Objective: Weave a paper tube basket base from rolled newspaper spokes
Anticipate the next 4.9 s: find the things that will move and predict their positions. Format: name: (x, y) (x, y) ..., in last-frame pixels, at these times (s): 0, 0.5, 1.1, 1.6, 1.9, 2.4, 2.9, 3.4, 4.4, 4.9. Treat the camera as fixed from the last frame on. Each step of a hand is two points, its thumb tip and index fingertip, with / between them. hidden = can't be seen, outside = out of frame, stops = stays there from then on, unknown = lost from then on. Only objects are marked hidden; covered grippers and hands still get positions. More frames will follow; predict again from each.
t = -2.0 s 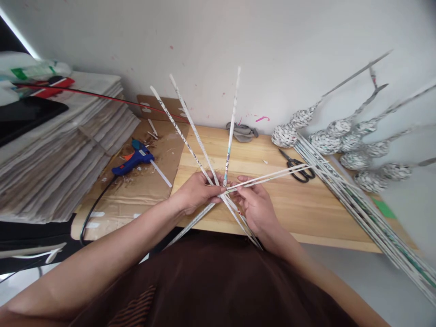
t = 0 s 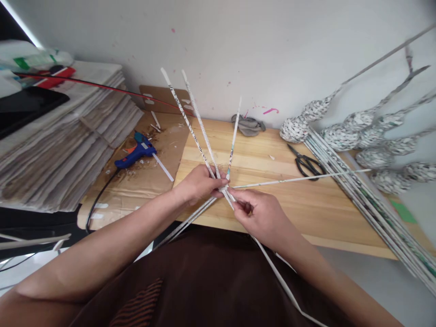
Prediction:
star-shaped woven newspaper tube basket base: (225, 188) (227, 187) (247, 161) (262, 146) (275, 125) (275, 138) (242, 135) (251, 161) (255, 165) (269, 156)
left hand: (230, 183)/(228, 182) (235, 183)/(231, 178) (259, 156)/(249, 150) (274, 142)/(262, 151) (290, 120)/(277, 126) (287, 128)/(274, 137) (234, 128)/(238, 130) (251, 154)/(251, 158) (261, 167)/(256, 162) (272, 156)/(271, 144)
right hand: (235, 204)/(223, 196) (237, 199)/(235, 197) (249, 166)/(250, 173) (272, 153)/(266, 154) (292, 134)/(290, 136) (303, 137)/(294, 142) (342, 130)/(340, 125) (252, 159)/(248, 159) (255, 164)/(255, 166) (272, 155)/(276, 157)

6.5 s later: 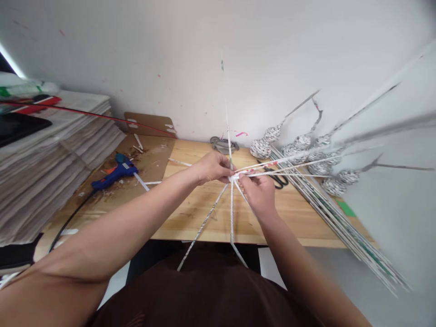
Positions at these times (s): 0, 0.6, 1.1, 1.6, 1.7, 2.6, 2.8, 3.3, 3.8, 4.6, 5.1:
right hand: (239, 173)/(239, 175) (240, 171)/(242, 171) (243, 168)/(244, 179) (246, 169)/(246, 172) (246, 171)/(248, 172) (239, 180)/(237, 183) (241, 180)/(232, 183) (237, 187)/(235, 182) (243, 175)/(242, 177) (239, 182)/(239, 180) (244, 172)/(244, 173)

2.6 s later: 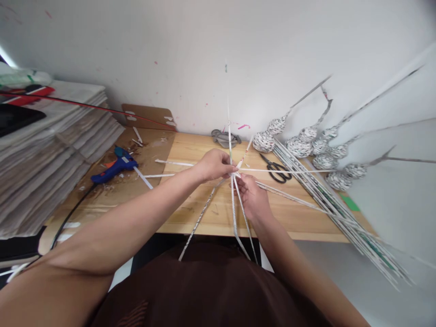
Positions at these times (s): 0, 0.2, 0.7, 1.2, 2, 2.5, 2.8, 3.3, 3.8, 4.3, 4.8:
star-shaped woven newspaper tube basket base: (234, 172) (232, 170) (233, 173) (235, 172) (233, 174) (237, 171) (238, 172) (238, 161) (245, 127) (252, 136) (235, 131)
left hand: (238, 170)/(234, 171) (235, 167)/(233, 168) (234, 172)/(235, 169) (240, 172)/(238, 169) (240, 175)/(237, 173) (243, 172)/(240, 166) (244, 175)/(242, 171) (246, 164)/(245, 158) (253, 121)/(243, 119) (266, 125)/(250, 135) (239, 119)/(229, 128)
right hand: (242, 174)/(239, 177) (244, 175)/(234, 177) (239, 181)/(237, 176) (245, 168)/(244, 171) (241, 176)/(242, 174) (247, 166)/(247, 167) (249, 161)/(250, 165) (253, 148)/(253, 151) (258, 159)/(254, 159) (254, 137)/(247, 141) (238, 129)/(238, 136)

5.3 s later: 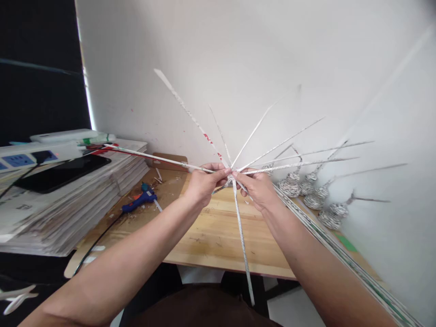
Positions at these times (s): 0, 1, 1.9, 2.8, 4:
star-shaped woven newspaper tube basket base: (232, 174) (231, 182) (229, 185) stops
left hand: (237, 170)/(227, 172) (233, 178)/(227, 180) (232, 183)/(225, 184) (231, 184)/(227, 185) (230, 188)/(227, 188)
right hand: (232, 172)/(234, 179) (230, 180)/(231, 184) (229, 183)/(231, 186) (226, 186)/(230, 191) (230, 186)/(230, 193)

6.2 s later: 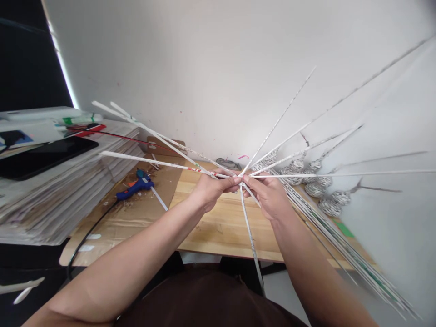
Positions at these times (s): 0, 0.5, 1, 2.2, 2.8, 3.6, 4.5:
right hand: (243, 177)/(242, 179) (242, 177)/(244, 176) (243, 178)/(243, 178) (243, 183)/(244, 180) (241, 187)/(238, 177) (243, 187)/(240, 186) (244, 182)/(245, 184)

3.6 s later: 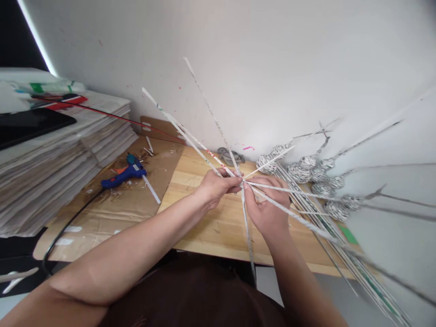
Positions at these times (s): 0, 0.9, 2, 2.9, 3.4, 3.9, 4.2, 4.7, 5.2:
star-shaped woven newspaper tube basket base: (243, 182) (246, 184) (245, 186) (239, 186) (241, 189) (242, 192) (242, 195) (250, 185) (270, 180)
left hand: (248, 179)/(242, 176) (251, 184)/(247, 177) (252, 185)/(241, 180) (241, 185)/(238, 181) (246, 187)/(239, 186) (246, 191)/(241, 184) (247, 194)/(245, 188) (256, 182)/(251, 176) (284, 200)/(277, 191)
right hand: (248, 187)/(245, 184) (250, 180)/(250, 182) (246, 182)/(246, 184) (243, 182)/(243, 182) (242, 186)/(244, 185) (249, 189)/(248, 188) (249, 198)/(245, 196) (254, 188)/(254, 183) (285, 172)/(281, 175)

